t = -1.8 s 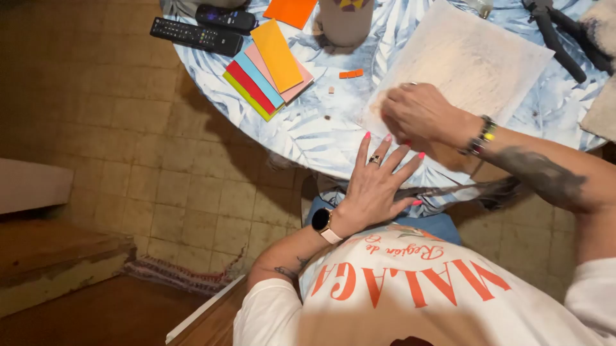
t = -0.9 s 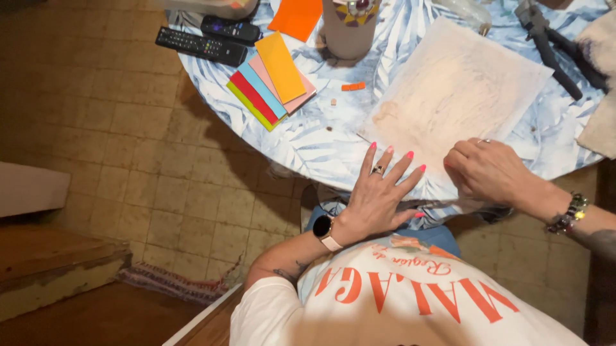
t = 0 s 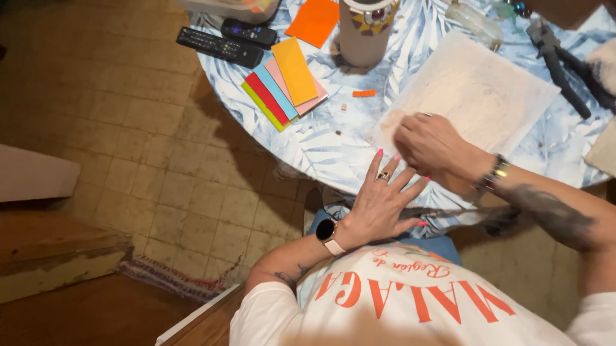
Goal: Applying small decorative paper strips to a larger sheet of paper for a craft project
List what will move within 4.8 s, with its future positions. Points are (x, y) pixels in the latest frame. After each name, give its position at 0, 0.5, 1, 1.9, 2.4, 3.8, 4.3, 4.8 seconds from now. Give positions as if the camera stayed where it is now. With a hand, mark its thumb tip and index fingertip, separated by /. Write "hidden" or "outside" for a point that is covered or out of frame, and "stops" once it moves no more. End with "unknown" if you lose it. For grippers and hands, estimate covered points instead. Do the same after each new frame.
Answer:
left hand: (419, 221)/(427, 179) (419, 223)/(425, 177) (422, 223)/(425, 179) (424, 176)/(426, 138) (417, 148)/(414, 124) (421, 190)/(421, 162) (423, 217)/(425, 177) (419, 218)/(425, 176)
right hand: (398, 143)/(405, 140) (437, 171)/(442, 168) (453, 179)/(457, 178) (430, 155)/(433, 167) (418, 128)/(412, 152) (444, 166)/(454, 165) (390, 127)/(399, 127) (430, 158)/(441, 155)

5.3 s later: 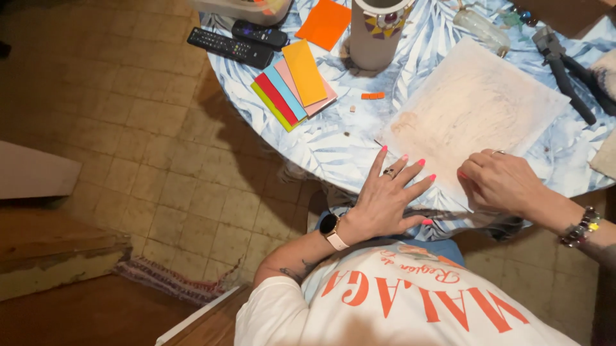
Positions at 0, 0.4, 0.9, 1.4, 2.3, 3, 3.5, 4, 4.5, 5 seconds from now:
left hand: (425, 221)/(432, 179) (425, 220)/(430, 179) (424, 218)/(430, 179) (424, 220)/(430, 179) (432, 181)/(436, 161) (434, 180)/(434, 170) (430, 183)/(438, 171) (441, 211)/(442, 176) (436, 218)/(440, 181) (437, 220)/(442, 180)
right hand: (463, 176)/(471, 175) (410, 140)/(417, 141) (405, 139)/(413, 138) (447, 163)/(456, 166) (438, 170)/(432, 174) (434, 174)/(428, 192) (439, 181)/(430, 180) (454, 175)/(462, 175) (402, 135)/(409, 135) (439, 164)/(442, 161)

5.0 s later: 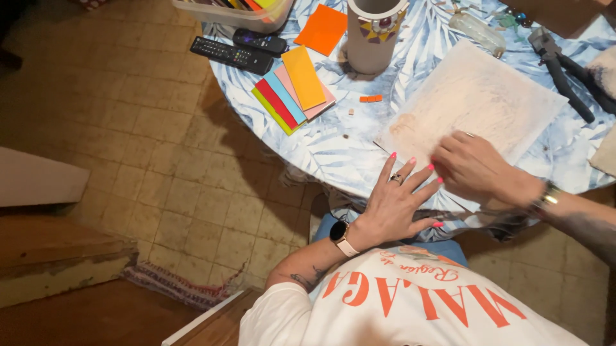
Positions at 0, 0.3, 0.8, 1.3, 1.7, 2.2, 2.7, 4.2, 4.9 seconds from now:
left hand: (436, 222)/(440, 182) (434, 223)/(438, 182) (434, 224)/(438, 183) (432, 224)/(438, 181) (431, 224)/(436, 182) (431, 221)/(438, 181) (440, 164)/(439, 129) (398, 159)/(399, 136) (371, 143)/(376, 134)
right hand: (438, 166)/(441, 163) (422, 159)/(426, 153) (398, 141)/(404, 139) (432, 163)/(439, 162) (451, 177)/(457, 177) (413, 147)/(420, 146) (436, 142)/(440, 163) (418, 121)/(417, 128) (393, 95)/(393, 91)

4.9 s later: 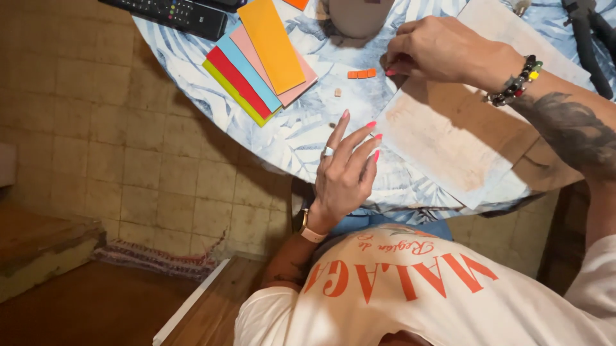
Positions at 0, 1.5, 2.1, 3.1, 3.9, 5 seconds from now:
small orange square tile: hidden (380, 68) (381, 69) (381, 70) (381, 70) (425, 135)
left hand: (371, 149)/(379, 139) (367, 151)/(377, 138) (371, 151)/(378, 140) (372, 151)/(375, 138) (372, 150)/(376, 138) (416, 149)/(420, 119)
right hand: (392, 68)/(391, 61) (424, 72)/(431, 54) (394, 77)/(387, 61) (389, 75)/(386, 62) (395, 81)/(390, 60) (431, 142)/(435, 128)

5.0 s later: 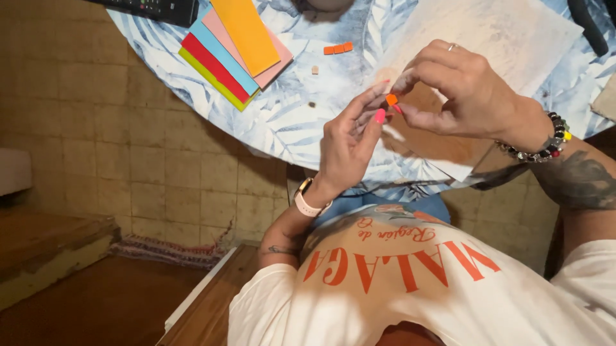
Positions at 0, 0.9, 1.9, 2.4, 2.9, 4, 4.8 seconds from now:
small orange square tile: (392, 99) (387, 107) (390, 136) (387, 142) hidden hidden hidden
left hand: (382, 114)/(386, 83) (377, 116)/(393, 113) (381, 141)/(386, 150) (375, 148)/(381, 157) (422, 183)/(423, 155) (401, 193)/(423, 160) (402, 196)/(423, 160)
right hand: (397, 106)/(400, 91) (390, 109)/(399, 99) (396, 129)/(406, 145) (394, 134)/(397, 151) (417, 105)/(424, 105) (399, 115)/(401, 112) (434, 150)/(444, 150)

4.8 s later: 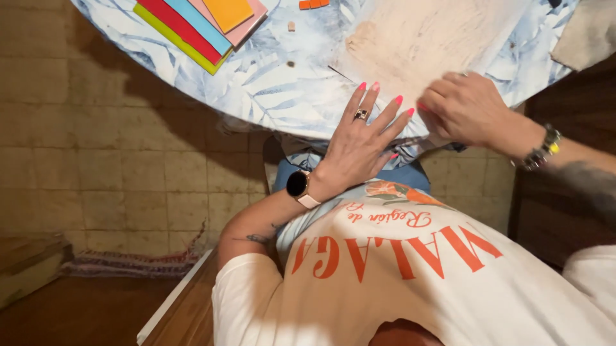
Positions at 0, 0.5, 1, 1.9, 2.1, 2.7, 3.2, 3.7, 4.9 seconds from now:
white sandpaper sheet: (435, 34) (435, 34) (406, 33) (424, 34) (422, 30) (419, 37) stops
left hand: (392, 155)/(412, 113) (403, 150)/(407, 108) (389, 152)/(398, 106) (395, 147)/(404, 102) (386, 148)/(402, 104) (383, 127)/(401, 101) (382, 126)/(398, 101) (378, 125)/(397, 104) (375, 121)/(396, 99)
right hand: (419, 106)/(429, 106) (428, 90)/(432, 109) (402, 85)/(416, 86) (410, 86)/(422, 84) (401, 83)/(408, 82) (417, 94)/(425, 95) (422, 103)/(431, 102) (400, 94)/(409, 92) (419, 97)/(431, 103)

